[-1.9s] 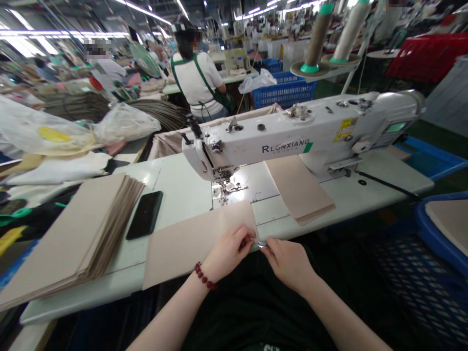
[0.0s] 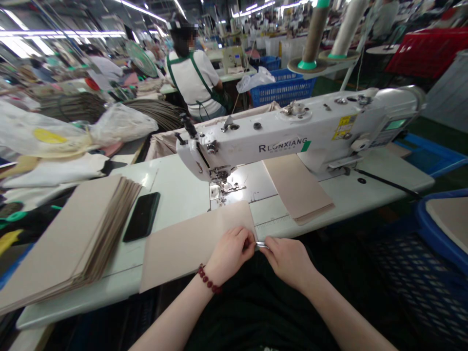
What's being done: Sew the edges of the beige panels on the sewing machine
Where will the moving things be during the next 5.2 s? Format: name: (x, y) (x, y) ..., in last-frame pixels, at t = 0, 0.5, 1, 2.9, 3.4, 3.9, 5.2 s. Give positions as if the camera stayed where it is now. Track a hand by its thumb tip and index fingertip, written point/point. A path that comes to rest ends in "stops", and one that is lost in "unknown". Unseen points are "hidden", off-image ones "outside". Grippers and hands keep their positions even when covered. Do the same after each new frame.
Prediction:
metal thread snips: (262, 245) (262, 245) (264, 244) hidden (281, 220) (301, 221) (220, 209)
beige panel: (196, 245) (195, 246) (190, 247) (111, 259) (38, 240) (43, 240) (43, 240)
beige panel: (295, 182) (295, 182) (295, 182) (295, 182) (295, 182) (294, 187) (197, 247)
left hand: (252, 244)/(251, 247) (250, 246)/(248, 250) (226, 254)/(232, 241) outside/(16, 258) (33, 280)/(58, 259) (72, 280)/(81, 255) (196, 241)/(198, 220)
right hand: (265, 247)/(270, 252) (267, 246)/(272, 252) (261, 245)/(256, 234) unknown

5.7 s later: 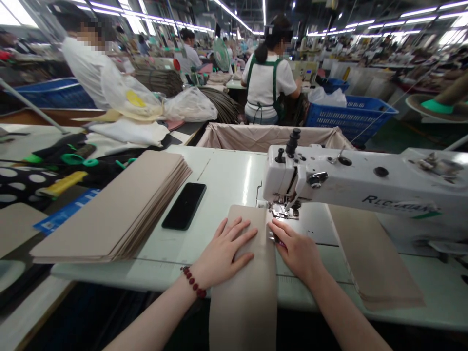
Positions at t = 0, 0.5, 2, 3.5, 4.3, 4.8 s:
beige panel: (245, 273) (244, 271) (247, 219) (250, 180) stops

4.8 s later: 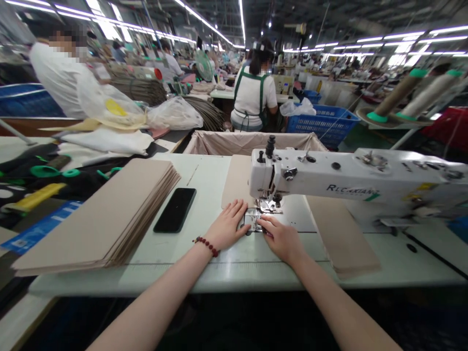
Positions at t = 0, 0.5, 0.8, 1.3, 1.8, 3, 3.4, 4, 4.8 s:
metal thread snips: (262, 230) (297, 278) outside (309, 305) (307, 296) (350, 273) (356, 264) (248, 311) (261, 227)
beige panel: (239, 181) (226, 226) (205, 270) (241, 265) (240, 266) (105, 208) stops
beige panel: (339, 230) (339, 230) (339, 230) (339, 230) (339, 230) (339, 230) (336, 226) (248, 295) (234, 260)
left hand: (250, 226)/(249, 204) (229, 226)/(227, 212) (202, 270)/(214, 247) (236, 265)/(248, 260) (241, 265)/(248, 261) (109, 185)/(91, 195) (113, 183)/(87, 186) (261, 285)/(270, 255) (234, 249)/(238, 228)
right hand: (267, 233)/(257, 221) (302, 283)/(288, 257) outside/(288, 337) (311, 316)/(310, 318) (308, 304)/(305, 306) (351, 277)/(340, 256) (349, 266)/(346, 261) outside/(227, 339) (266, 229)/(257, 216)

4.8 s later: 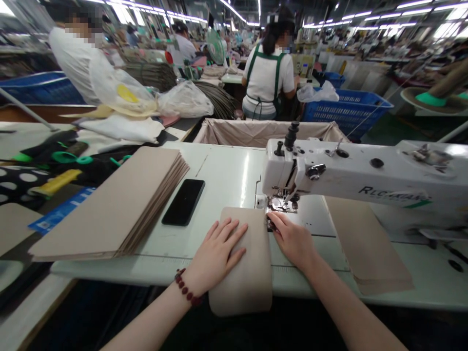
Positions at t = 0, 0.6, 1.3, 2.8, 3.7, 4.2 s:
beige panel: (243, 260) (243, 264) (247, 262) (244, 245) (247, 204) (248, 189)
left hand: (243, 249)/(248, 226) (244, 242)/(249, 221) (251, 235)/(256, 215) (249, 235)/(257, 220) (251, 236)/(258, 221) (256, 242)/(263, 222)

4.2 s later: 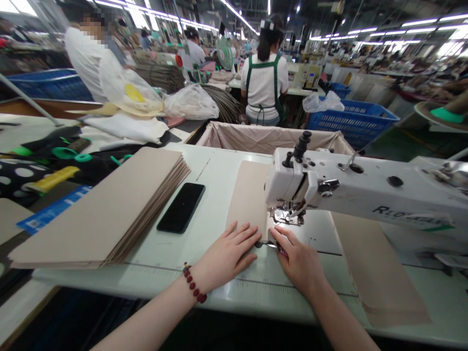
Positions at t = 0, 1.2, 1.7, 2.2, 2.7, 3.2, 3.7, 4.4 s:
metal thread snips: (276, 247) (278, 248) (277, 249) (276, 246) (277, 247) (277, 247) outside (321, 333)
beige panel: (250, 198) (251, 183) (251, 182) (250, 184) (250, 184) (248, 191) (192, 296) (256, 314)
left hand: (256, 257)/(265, 235) (260, 235)/(266, 215) (260, 231)/(266, 214) (259, 230)/(266, 214) (257, 230)/(265, 215) (257, 224)/(257, 207) (207, 263)/(224, 240) (250, 274)/(274, 262)
right hand: (283, 249)/(272, 229) (282, 249)/(271, 230) (282, 250)/(271, 230) (283, 249)/(272, 230) (282, 249)/(272, 230) (281, 247)/(272, 230) outside (320, 345)/(318, 346)

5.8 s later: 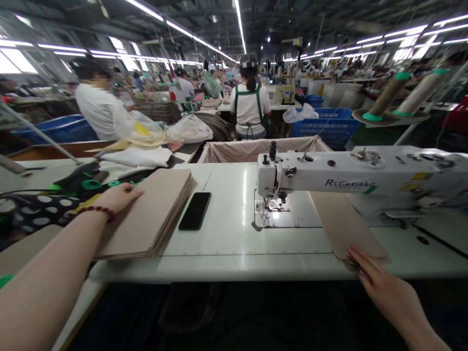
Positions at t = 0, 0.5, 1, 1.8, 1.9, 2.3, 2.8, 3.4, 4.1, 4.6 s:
metal thread snips: (355, 265) (361, 263) (320, 245) (270, 224) stops
beige panel: (344, 223) (343, 224) (245, 278) (247, 259) (248, 256) (249, 256) (248, 256) (246, 237) (247, 213) (247, 200)
left hand: (149, 183)/(135, 192) (173, 207)/(156, 191) (267, 271)/(273, 242) (263, 234)/(265, 214) (261, 233)/(265, 215) (255, 232)/(261, 215) (253, 229)/(260, 215) stops
right hand: (361, 269)/(351, 247) (365, 266)/(352, 250) (247, 340)/(242, 333) (275, 226)/(266, 213) stops

